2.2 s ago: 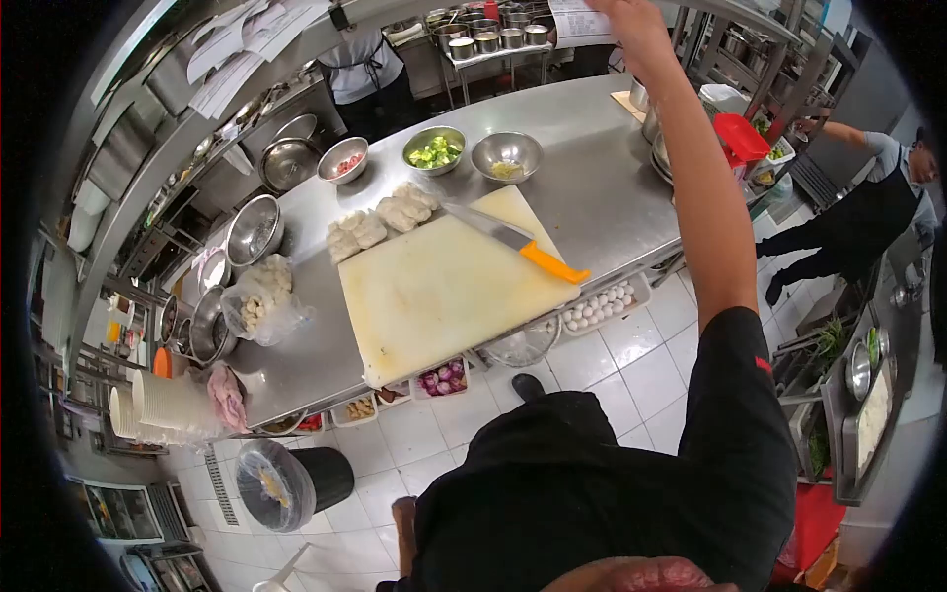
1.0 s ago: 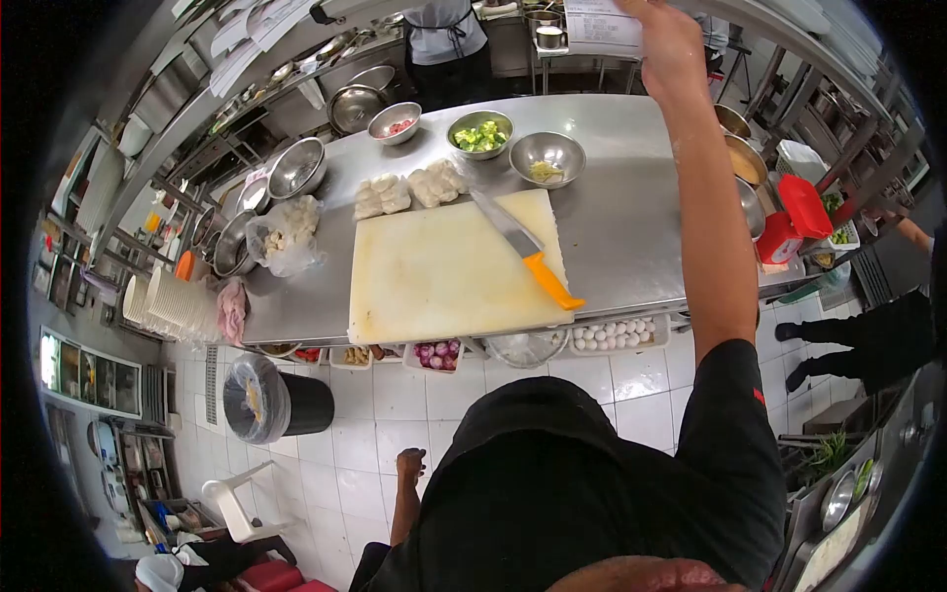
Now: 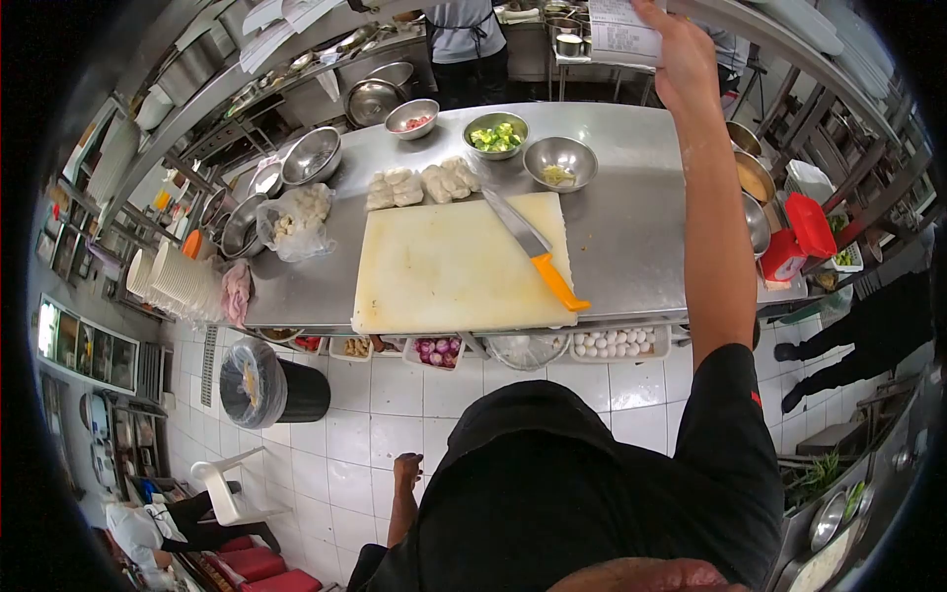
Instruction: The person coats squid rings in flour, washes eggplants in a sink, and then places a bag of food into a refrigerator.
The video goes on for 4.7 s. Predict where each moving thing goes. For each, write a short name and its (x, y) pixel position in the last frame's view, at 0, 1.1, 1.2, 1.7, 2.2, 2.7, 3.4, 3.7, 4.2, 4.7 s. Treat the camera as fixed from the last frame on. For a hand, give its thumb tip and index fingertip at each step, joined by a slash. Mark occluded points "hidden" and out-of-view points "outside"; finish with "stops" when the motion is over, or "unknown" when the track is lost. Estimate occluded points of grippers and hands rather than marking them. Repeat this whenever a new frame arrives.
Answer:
white paper bowl: hidden (124, 290) (124, 290) (134, 274) (134, 252) (277, 194) (526, 98) (510, 100) (501, 104) (501, 104)
left hand: (422, 456)/(419, 456) (233, 398)/(238, 402) (185, 370)/(187, 373) (150, 284)/(149, 289) (125, 271)/(128, 275) (258, 202)/(260, 200) (340, 250)/(341, 256) (334, 269)/(336, 276) (298, 276)/(296, 278) (256, 281)/(250, 279)
right hand: (638, 2)/outside (583, 79)/(587, 75) (516, 92)/(520, 88) (363, 161)/(369, 157) (277, 191)/(277, 184) (316, 217)/(308, 214) (532, 115)/(535, 113) (517, 120)/(516, 114) (479, 111)/(481, 109) (412, 227)/(415, 222)

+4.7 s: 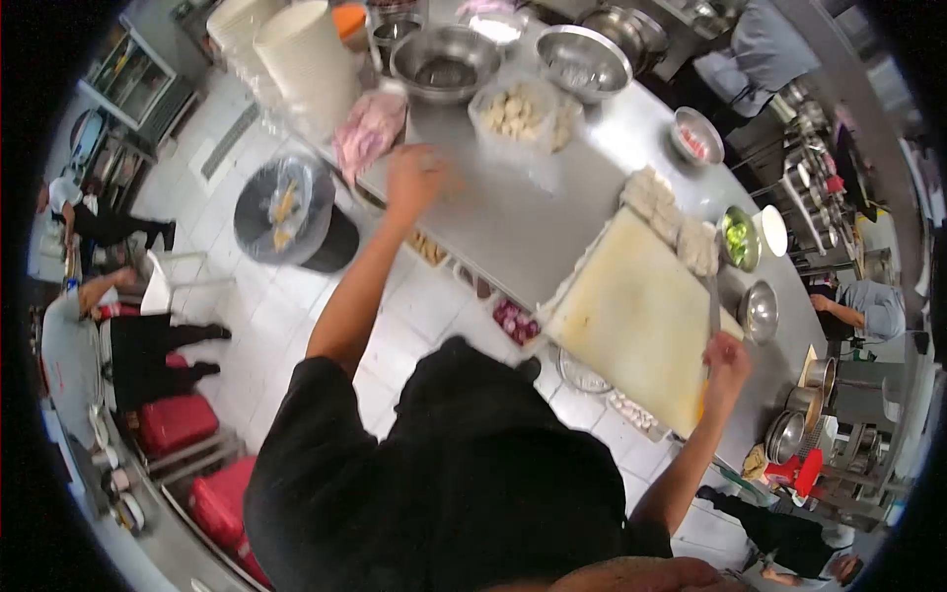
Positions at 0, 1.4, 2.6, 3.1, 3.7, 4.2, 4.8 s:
pink cloth: (370, 130) (417, 189) (487, 189) (614, 286) (657, 455) (625, 306) (664, 458)
orange-handled knife: (715, 317) (715, 317) (717, 366) (718, 372) (735, 466) (701, 506) (694, 519)
left hand: (441, 160)/(430, 147) (407, 177)/(414, 159) (494, 197)/(499, 161) (607, 287)/(629, 273) (659, 440)/(673, 429) (646, 307)/(636, 280) (680, 451)/(685, 438)
right hand: (714, 340)/(716, 334) (465, 78)/(451, 76) (704, 396)/(714, 388) (709, 404)/(721, 397) (711, 483)/(722, 477) (676, 521)/(685, 516) (681, 523)/(690, 517)

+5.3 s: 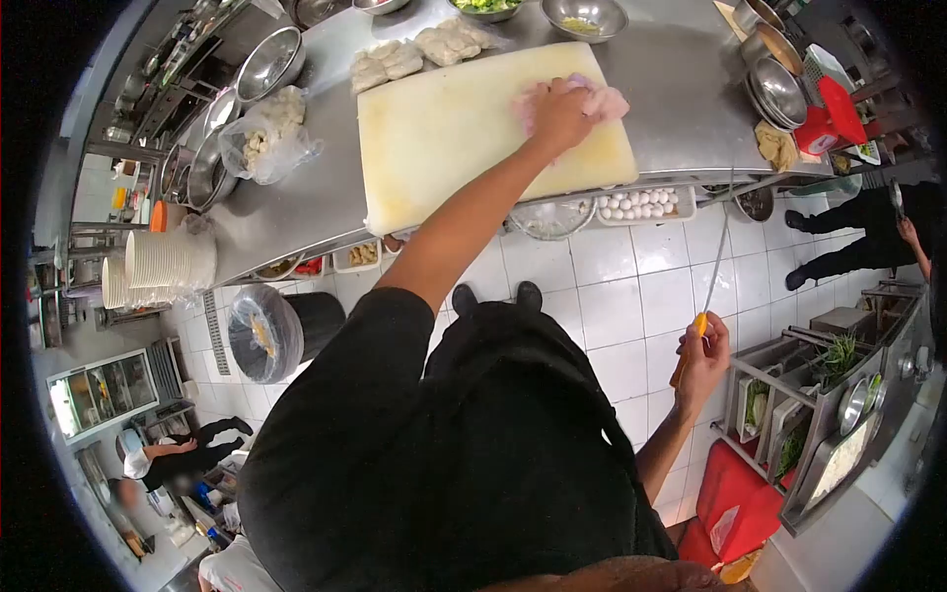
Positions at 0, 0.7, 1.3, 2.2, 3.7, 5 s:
pink cloth: (580, 102) (555, 137) (244, 221) stops
orange-handled knife: (710, 292) (496, 122) (543, 130) (545, 113) stops
clear bag of white food pieces: (265, 133) (265, 133) (265, 133) (255, 144) (243, 179) (301, 207)
left hand: (596, 120)/(592, 98) (544, 167)/(525, 132) (221, 229)/(210, 226) (232, 165)/(232, 173) (182, 193)/(181, 178) (301, 198)/(290, 186)
right hand: (694, 327)/(706, 315) (563, 220)/(561, 191) (578, 172)/(564, 149) (251, 132)/(262, 120) (258, 142)/(259, 140) (239, 190)/(237, 181)

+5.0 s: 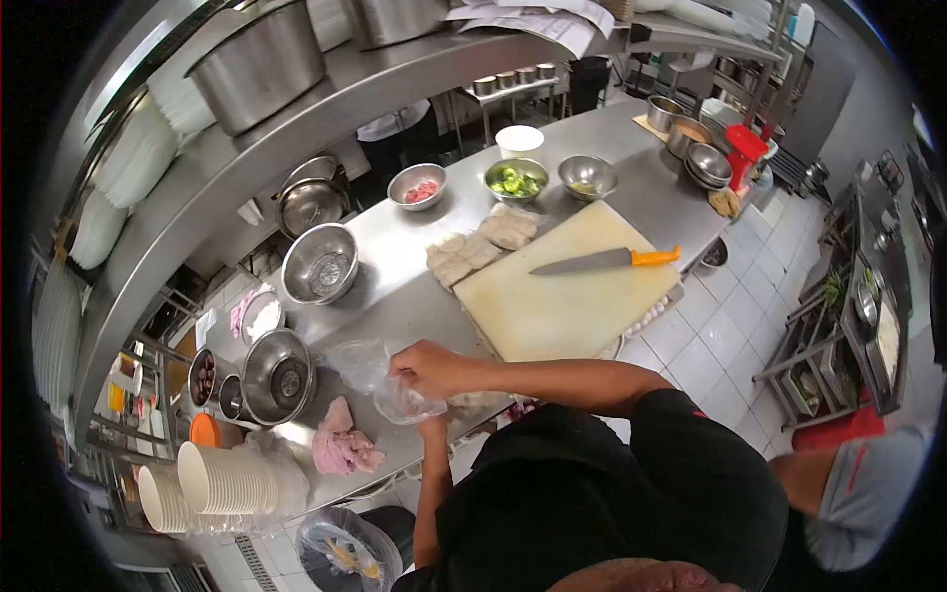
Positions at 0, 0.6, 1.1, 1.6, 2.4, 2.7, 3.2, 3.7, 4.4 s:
clear bag of white food pieces: (451, 397) (462, 387) (506, 368) (674, 292) (590, 320) (554, 343) (543, 333) (586, 334) (797, 294)
left hand: (437, 391)/(417, 383) (434, 388)/(418, 372) (464, 350)/(457, 327) (677, 261)/(663, 270) (567, 306)/(564, 294) (578, 305)/(571, 295) (565, 302)/(556, 309) (569, 317)/(571, 311) (777, 267)/(773, 271)
right hand: (404, 382)/(395, 373) (465, 347)/(457, 341) (528, 352)/(525, 361) (630, 272)/(640, 268) (601, 302)/(595, 304) (585, 312)/(581, 306) (582, 302)/(583, 302) (580, 314)/(584, 306) (805, 285)/(812, 269)

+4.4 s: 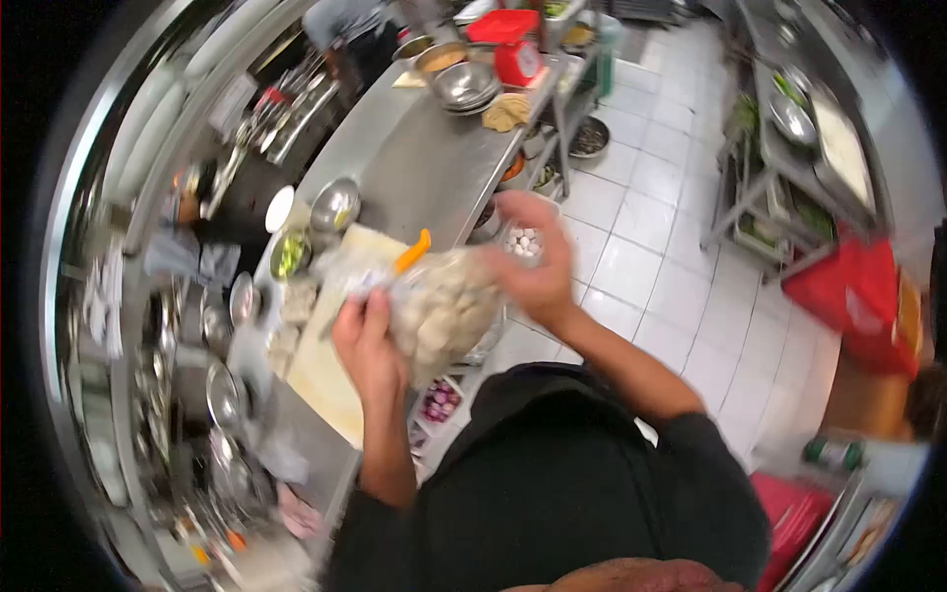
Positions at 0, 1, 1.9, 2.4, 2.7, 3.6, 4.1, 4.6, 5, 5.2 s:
clear bag of white food pieces: (440, 308) (731, 93) outside (730, 23) outside outside outside outside outside outside
left hand: (382, 292)/(389, 295) (714, 26)/(713, 18) (645, 16)/(637, 18) outside outside outside outside outside outside outside
right hand: (488, 258)/(505, 213) (758, 85)/(740, 75) outside (736, 4)/(729, 4) outside outside outside outside outside outside

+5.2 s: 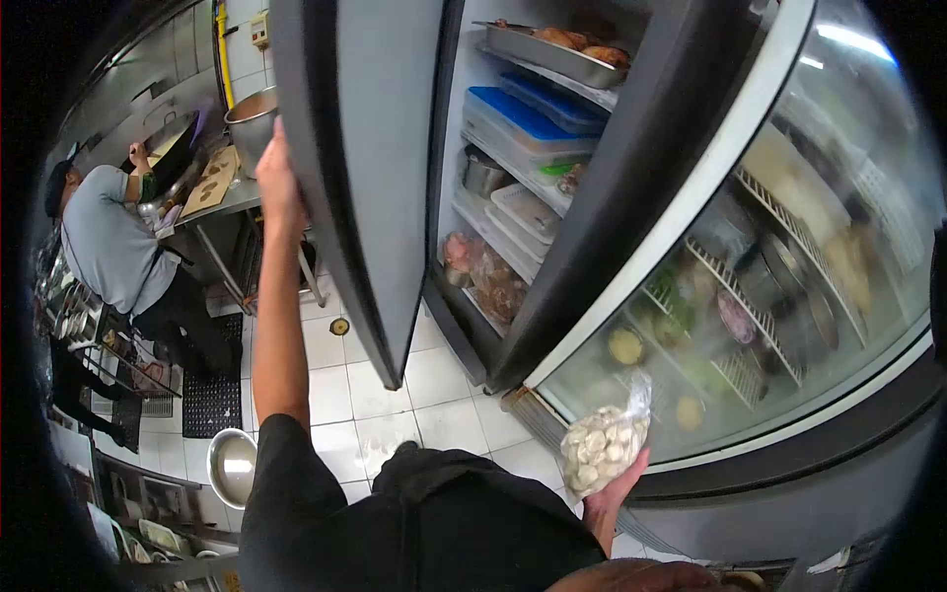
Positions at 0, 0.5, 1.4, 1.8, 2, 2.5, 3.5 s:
clear bag of white food pieces: (605, 447) (483, 163) outside (568, 4) (575, 5) (557, 13) hidden
grey refrigerator door: (363, 170) (304, 120) (304, 89) (304, 89) (304, 89) (304, 89) (315, 120)
left hand: (277, 125)/(306, 128) (208, 146)/(220, 139) (492, 78)/(493, 43) (533, 72)/(534, 42) (532, 74)/(532, 46) (530, 76)/(531, 50) (193, 131)/(201, 136)
right hand: (646, 448)/(622, 418) (554, 175)/(529, 160) (619, 0)/(609, 1) (656, 16)/(645, 15) (662, 16)/(653, 16) (662, 23)/(668, 32) (580, 413)/(579, 410)

